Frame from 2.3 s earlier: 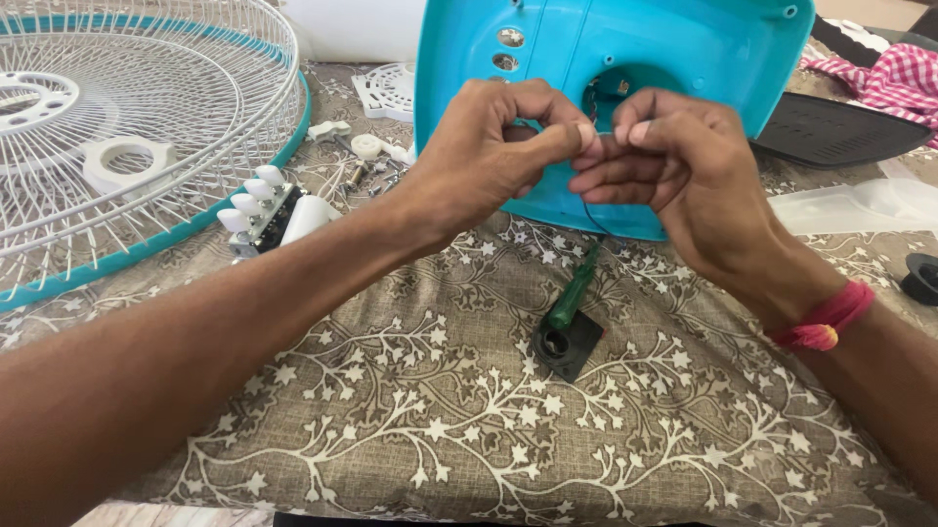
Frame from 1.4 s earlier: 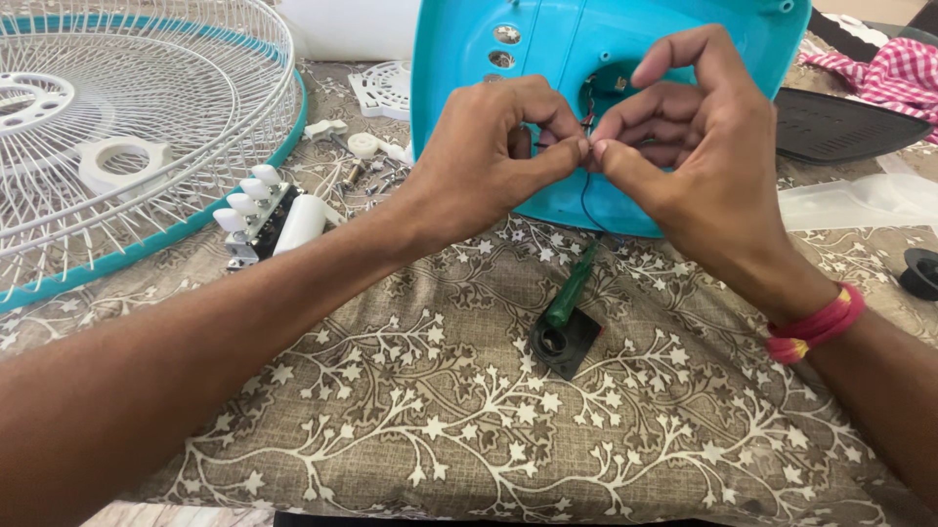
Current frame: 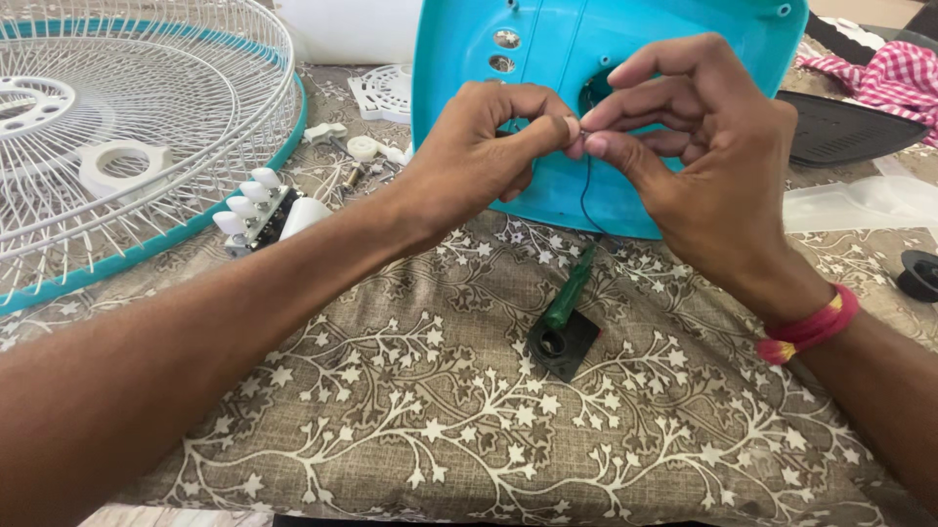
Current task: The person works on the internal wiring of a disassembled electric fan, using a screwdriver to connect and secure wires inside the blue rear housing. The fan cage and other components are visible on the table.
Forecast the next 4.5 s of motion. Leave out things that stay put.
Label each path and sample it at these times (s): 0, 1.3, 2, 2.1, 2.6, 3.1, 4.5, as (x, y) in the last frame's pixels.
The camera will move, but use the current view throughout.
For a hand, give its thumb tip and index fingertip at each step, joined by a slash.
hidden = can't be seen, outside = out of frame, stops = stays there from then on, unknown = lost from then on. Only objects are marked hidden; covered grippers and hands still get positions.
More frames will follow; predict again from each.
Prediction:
left hand: (569, 123)/(567, 158) (548, 112)/(546, 97) (571, 145)/(562, 144) (572, 149)/(563, 142) (551, 159)/(548, 152) (556, 230)/(556, 192) (486, 136)/(507, 113)
right hand: (592, 125)/(631, 69) (622, 111)/(644, 88) (586, 139)/(590, 137) (590, 137)/(591, 143) (626, 106)/(615, 137) (589, 247)/(598, 206) (594, 178)/(622, 206)

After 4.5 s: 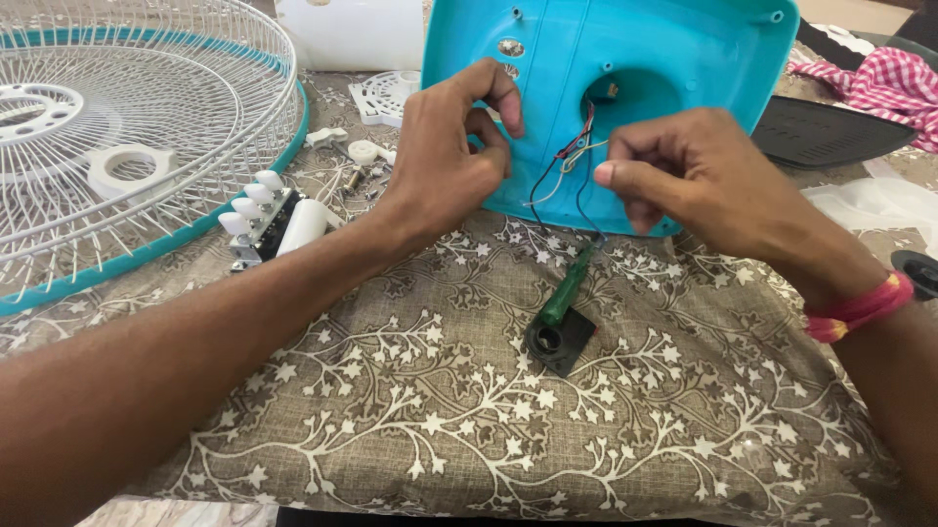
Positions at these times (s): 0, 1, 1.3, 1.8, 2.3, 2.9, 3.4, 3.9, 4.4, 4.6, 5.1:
white cylindrical capacitor with two leads: (303, 225) hidden hidden (457, 113) (519, 140) (488, 230) (546, 184) (526, 228) (528, 197) (525, 182) (479, 231)
bundle of thin colored fan wires: (575, 151) (575, 151) (575, 151) (575, 151) (575, 151) (575, 151) (575, 151) (575, 151) (591, 127) (588, 135) (584, 132)
left hand: (488, 137)/(508, 115) (337, 192)/(309, 201) (301, 214)/(306, 231) (444, 129)/(439, 120) (495, 151)/(533, 150) (543, 191)/(570, 95) (575, 204)/(556, 205) (556, 204)/(537, 200) (531, 171)/(535, 162) (534, 145)/(544, 134) (538, 147)/(540, 125)
right hand: (593, 178)/(620, 205) (607, 222)/(605, 173) (611, 245)/(589, 199) (607, 224)/(597, 202) (618, 186)/(615, 162) (586, 167)/(580, 135) (589, 165)/(582, 160) (630, 141)/(621, 124) (565, 192)/(559, 176) (576, 165)/(573, 158) (580, 152)/(574, 148)

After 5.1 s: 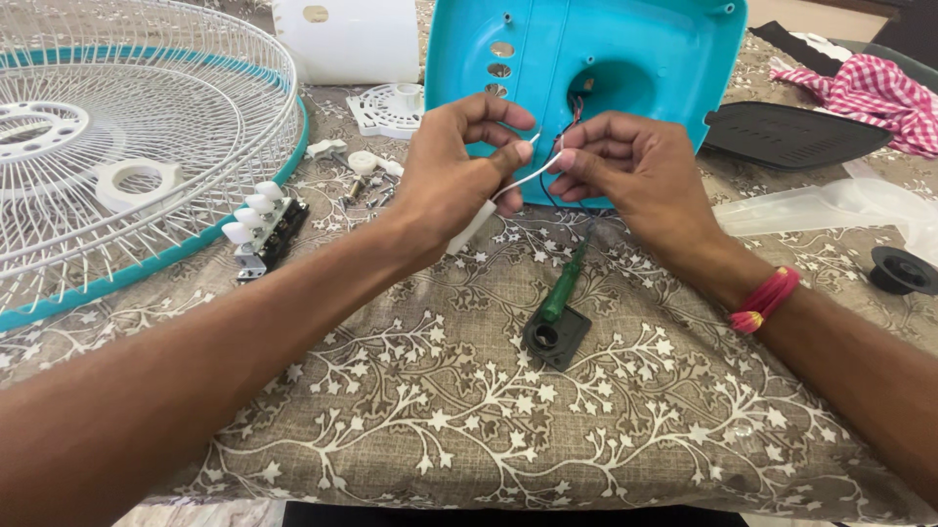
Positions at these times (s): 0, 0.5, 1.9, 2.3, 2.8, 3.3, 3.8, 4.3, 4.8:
white cylindrical capacitor with two leads: (472, 228) (487, 224) (553, 180) (549, 189) (541, 175) (553, 183) (544, 180) (557, 191) (557, 191)
left hand: (526, 149)/(527, 129) (555, 138)/(559, 138) (568, 162)/(560, 174) (567, 178)/(551, 186) (561, 181)/(552, 174) (553, 188)/(564, 178) (556, 173)/(555, 170) (568, 175)/(557, 168) (569, 167)/(555, 167)
right hand: (566, 153)/(560, 149) (567, 150)/(559, 146) (578, 157)/(577, 149) (575, 172)/(576, 154) (588, 156)/(580, 176) (590, 169)/(595, 184) (591, 159)/(588, 146) (588, 165)/(584, 152) (587, 163)/(584, 155)

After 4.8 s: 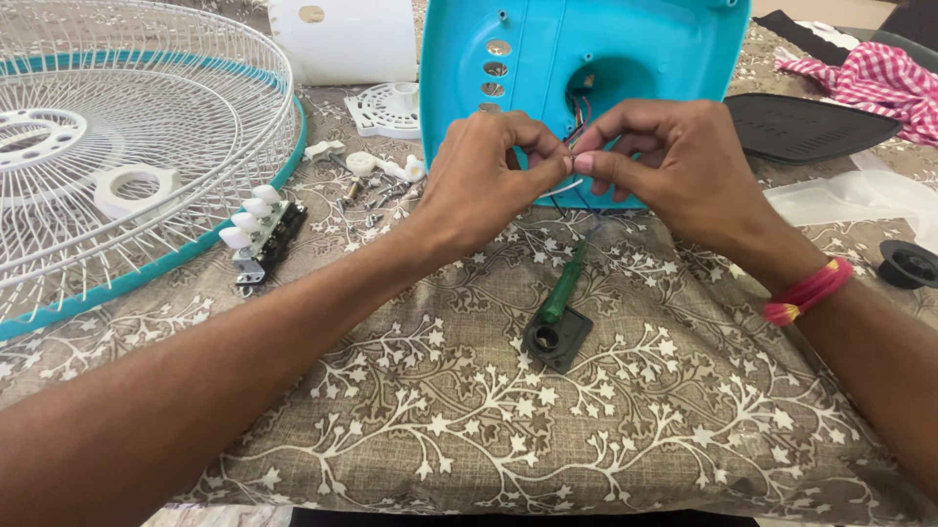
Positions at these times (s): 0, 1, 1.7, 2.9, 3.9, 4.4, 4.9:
white cylindrical capacitor with two leads: (554, 190) (560, 187) hidden (534, 156) hidden hidden (548, 176)
bundle of thin colored fan wires: (576, 129) (576, 129) (576, 122) (577, 124) (579, 108) stops
left hand: (565, 165)/(552, 165) (564, 159)/(558, 161) (547, 148)/(541, 145) (559, 151)/(551, 150) (572, 131)/(564, 126) (566, 129)/(563, 146) (567, 119)/(575, 148)
right hand: (583, 161)/(581, 153) (580, 153)/(576, 162) (578, 147)/(567, 153) (578, 139)/(577, 160) (579, 132)/(557, 152) (583, 133)/(563, 149) (583, 129)/(568, 139)

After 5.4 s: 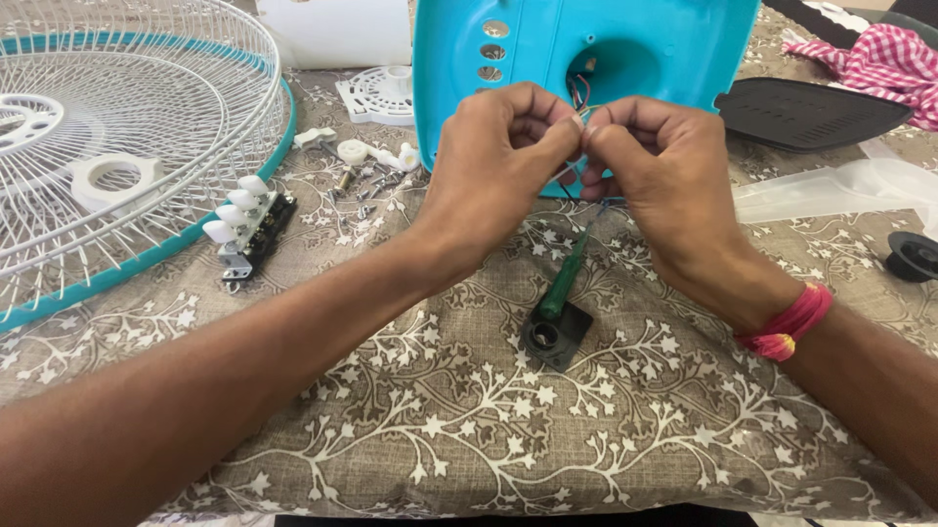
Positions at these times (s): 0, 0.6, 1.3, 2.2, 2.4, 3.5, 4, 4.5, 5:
white cylindrical capacitor with two leads: (560, 173) (518, 214) (498, 225) (500, 227) (504, 226) (506, 228) (501, 224) (504, 226) (526, 225)
left hand: (571, 125)/(568, 140) (569, 115)/(573, 151) (581, 130)/(579, 162) (588, 147)/(577, 127) (587, 158)/(579, 136) (593, 137)/(596, 152) (566, 132)/(581, 157) (582, 127)/(596, 145) (593, 135)/(613, 114)
right hand: (591, 125)/(578, 141) (592, 123)/(585, 131) (592, 130)/(598, 116) (598, 138)/(589, 140) (605, 128)/(593, 143) (603, 133)/(603, 129) (592, 139)/(593, 128) (596, 136)/(605, 133) (604, 125)/(624, 121)

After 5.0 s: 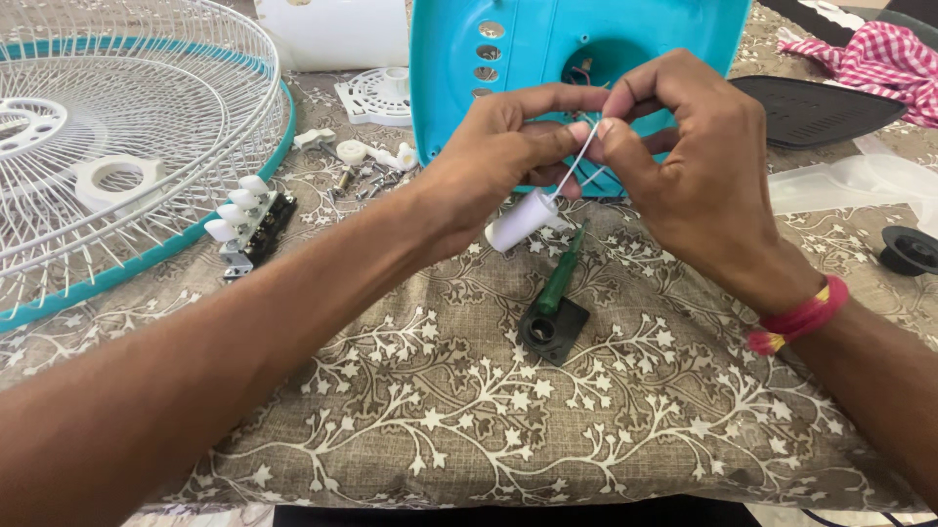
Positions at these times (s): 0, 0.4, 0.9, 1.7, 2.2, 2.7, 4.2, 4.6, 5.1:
white cylindrical capacitor with two leads: (523, 221) (533, 221) (548, 219) (538, 217) (532, 219) (535, 217) (529, 222) stops
bundle of thin colored fan wires: (585, 116) (583, 86) (587, 77) (590, 94) (594, 99) (594, 91) (590, 104) stops
left hand: (589, 131)/(609, 110) (605, 136)/(608, 143) (619, 128)/(614, 135) (603, 120)/(597, 111) (594, 125)/(591, 115) (604, 127)/(598, 118) (595, 123)/(593, 111) (589, 121)/(587, 109) (584, 122)/(587, 110)
right hand: (600, 121)/(620, 117) (624, 118)/(628, 121) (636, 111)/(632, 119) (632, 102)/(618, 123) (637, 114)/(619, 127) (626, 112)/(636, 101) (623, 121)/(608, 146) (625, 129)/(617, 137) (609, 126)/(618, 116)

